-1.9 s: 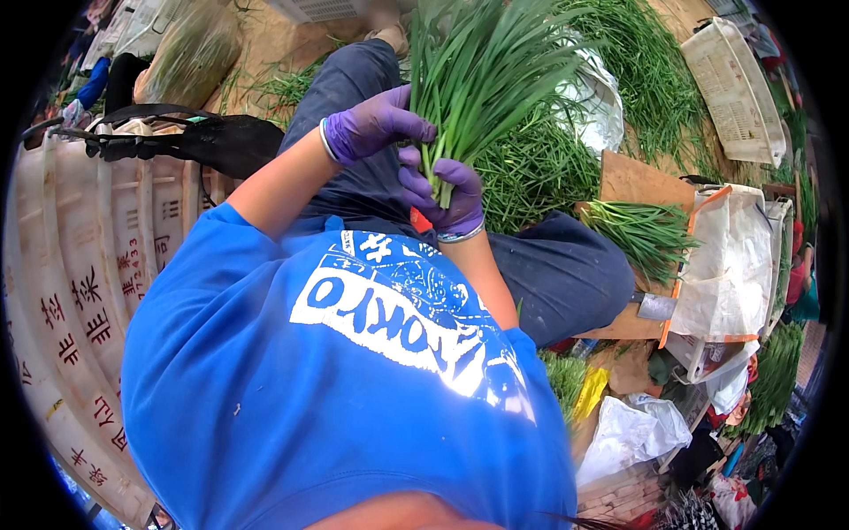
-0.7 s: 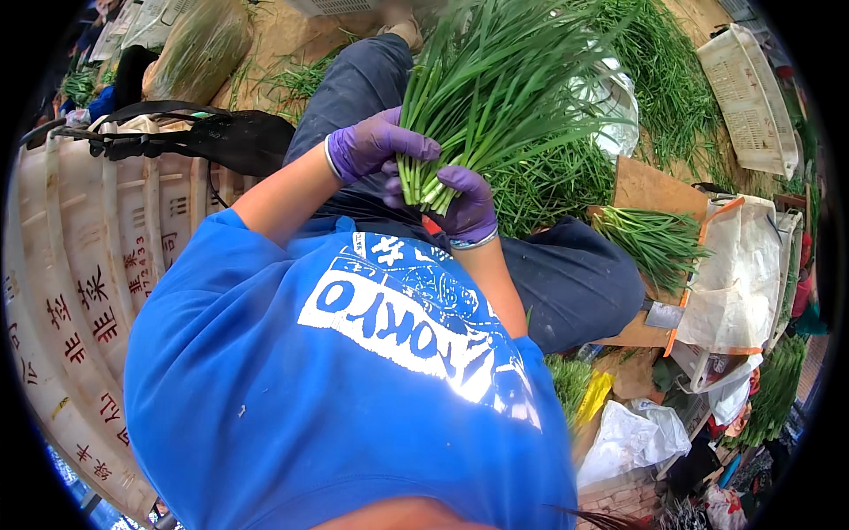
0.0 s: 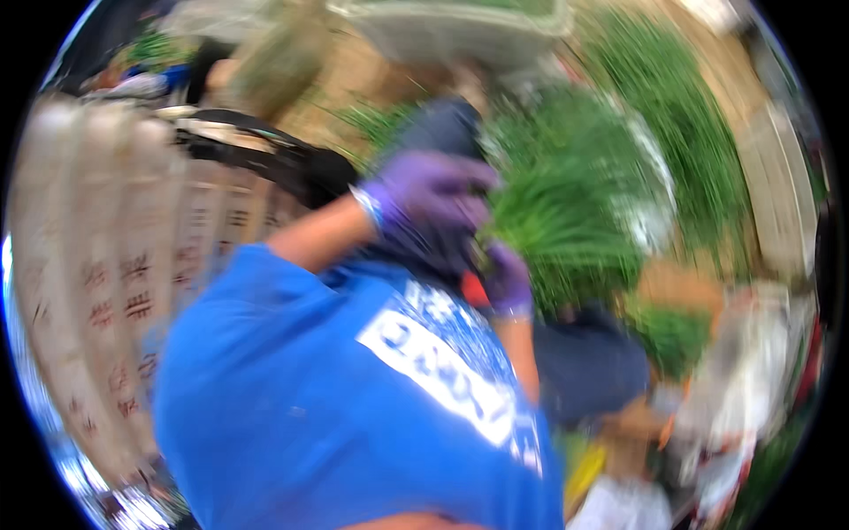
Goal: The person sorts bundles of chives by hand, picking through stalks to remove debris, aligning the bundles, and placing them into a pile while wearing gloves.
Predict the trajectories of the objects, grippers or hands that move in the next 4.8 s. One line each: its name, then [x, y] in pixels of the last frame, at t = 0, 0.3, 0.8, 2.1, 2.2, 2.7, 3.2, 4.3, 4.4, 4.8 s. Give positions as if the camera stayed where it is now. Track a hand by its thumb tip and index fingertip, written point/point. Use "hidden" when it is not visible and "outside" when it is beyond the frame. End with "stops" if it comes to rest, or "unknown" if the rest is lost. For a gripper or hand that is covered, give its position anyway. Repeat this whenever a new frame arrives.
bunch of green chives: [550, 228] [557, 167] [562, 154] [543, 159] [555, 174] [549, 179] [543, 165] [717, 364] [675, 357] [660, 351]
left hand: [480, 205]/[492, 189] [498, 232]/[492, 229] [522, 219]/[530, 213] [514, 162]/[531, 171] [516, 169]/[529, 168] [509, 186]/[515, 177] [510, 191]/[514, 174] [450, 137]/[458, 158] [484, 153]/[489, 181] [526, 207]/[517, 211]
right hand: [494, 244]/[486, 224] [494, 248]/[486, 225] [503, 230]/[493, 217] [480, 225]/[480, 210] [488, 219]/[493, 206] [483, 239]/[489, 223] [486, 244]/[488, 231] [674, 332]/[676, 333] [642, 337]/[642, 335] [637, 346]/[624, 354]

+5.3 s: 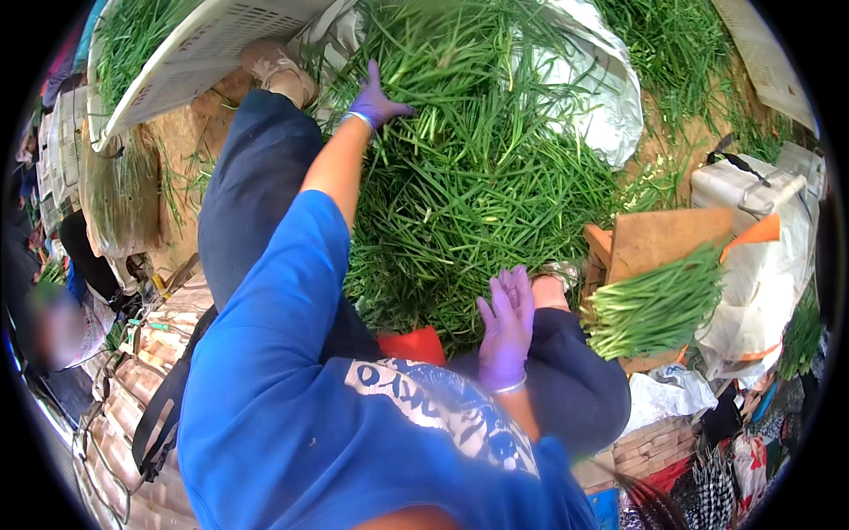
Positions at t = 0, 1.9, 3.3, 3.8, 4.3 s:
bunch of green chives: [444, 66] [594, 211] [651, 228] [761, 169] [614, 211]
left hand: [411, 106]/[373, 62] [441, 385]/[477, 334] [447, 413]/[473, 380] [331, 361]/[341, 311] [392, 468]/[479, 450]
right hand: [503, 293]/[520, 269] [504, 498]/[541, 491] unknown

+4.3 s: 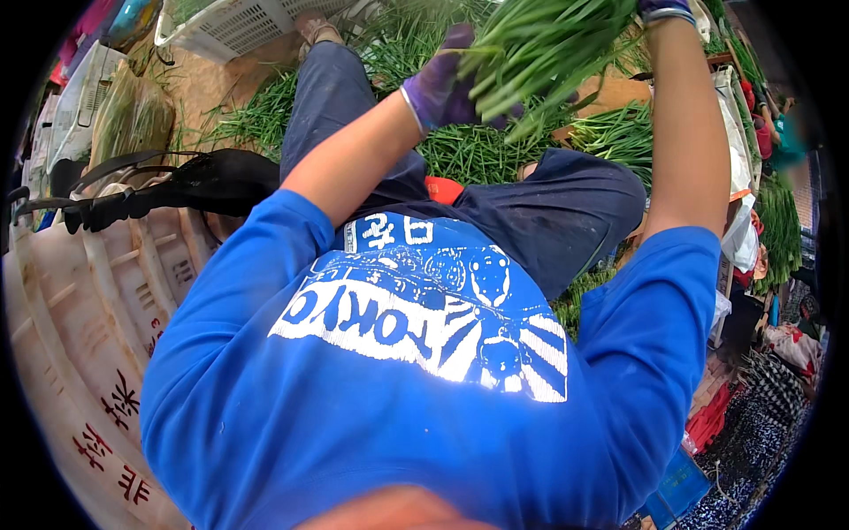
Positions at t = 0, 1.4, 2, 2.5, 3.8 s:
bunch of green chives: [550, 40] [588, 51] [560, 58] [545, 29] [537, 142]
left hand: [489, 27]/[535, 48] [512, 96]/[522, 88] [488, 111]/[483, 122] [495, 66]/[502, 58] [484, 111]/[491, 114]
right hand: outside [664, 45]/[651, 36] [619, 60]/[618, 56] [626, 35]/[611, 25] [633, 148]/[628, 150]

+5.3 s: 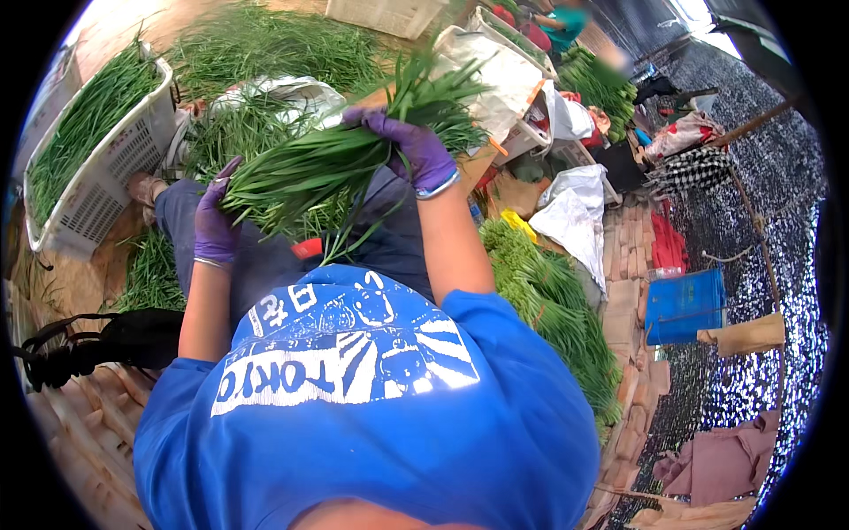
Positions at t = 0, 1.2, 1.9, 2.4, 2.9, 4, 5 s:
bunch of green chives: [316, 170] [353, 154] [357, 150] [345, 157] [359, 163] [417, 140] [352, 158]
left hand: [224, 184]/[237, 161] [214, 172]/[282, 153] [260, 187]/[281, 143] [275, 194]/[300, 142] [277, 189]/[302, 156] [257, 170]/[266, 159] [288, 184]/[300, 169]
right hand: [377, 118]/[358, 112] [450, 112]/[457, 97] [452, 104]/[462, 102] [421, 106]/[434, 99] [441, 114]/[451, 98] [501, 120]/[514, 101] [425, 114]/[434, 91]

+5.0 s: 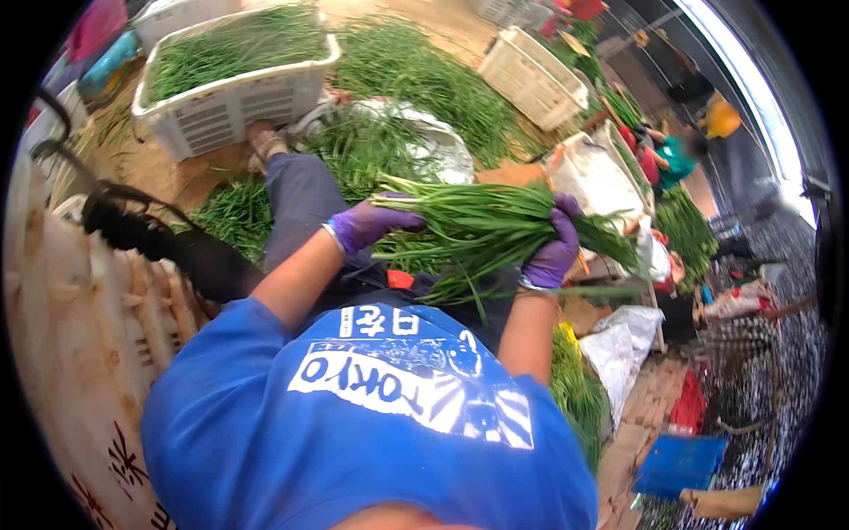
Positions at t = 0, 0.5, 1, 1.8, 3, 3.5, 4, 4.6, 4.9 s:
bunch of green chives: [484, 225] [486, 224] [483, 223] [462, 217] [453, 186] [450, 186] [474, 205] [487, 225] [475, 213]
left hand: [421, 218]/[434, 210] [412, 217]/[429, 205] [409, 208]/[421, 205] [361, 163]/[366, 176] [380, 168]/[369, 173] [402, 200]/[401, 209] [344, 185]/[344, 193] [455, 202]/[457, 145] [420, 202]/[418, 195]
right hand: [556, 217]/[571, 201] [570, 219]/[584, 205] [567, 215]/[579, 200] [536, 215]/[546, 202] [512, 179]/[521, 169] [504, 175]/[513, 165] [554, 202]/[562, 206] [566, 214]/[566, 221] [538, 207]/[538, 209]

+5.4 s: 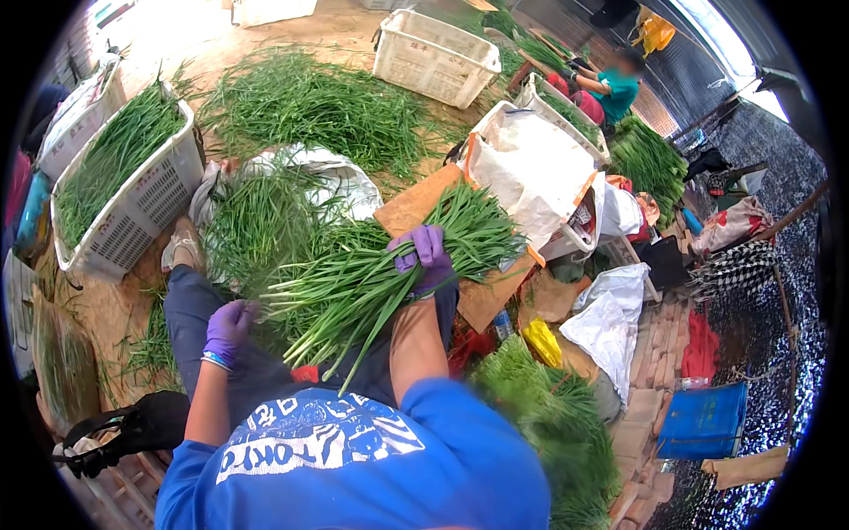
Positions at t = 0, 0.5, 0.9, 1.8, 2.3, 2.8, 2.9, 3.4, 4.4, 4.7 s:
bunch of green chives: [352, 289] [349, 300] [351, 302] [349, 304] [350, 307] [352, 310] [352, 311] [358, 313] [366, 180] [260, 231]
left hand: [248, 308]/[248, 312] [295, 313]/[305, 322] [316, 307]/[320, 312] [314, 317]/[319, 321] [310, 336]/[310, 330] [321, 351]/[331, 335] [323, 354]/[331, 338] [321, 337]/[321, 334] [342, 274]/[282, 166] [289, 221]/[274, 190]
right hand: [435, 262]/[438, 261] [430, 265]/[427, 264] [426, 258]/[423, 262] [396, 258]/[398, 247] [385, 268]/[385, 252] [390, 273]/[388, 256] [392, 278]/[392, 261] [397, 283]/[396, 264] [371, 150]/[365, 143] [255, 169]/[234, 165]

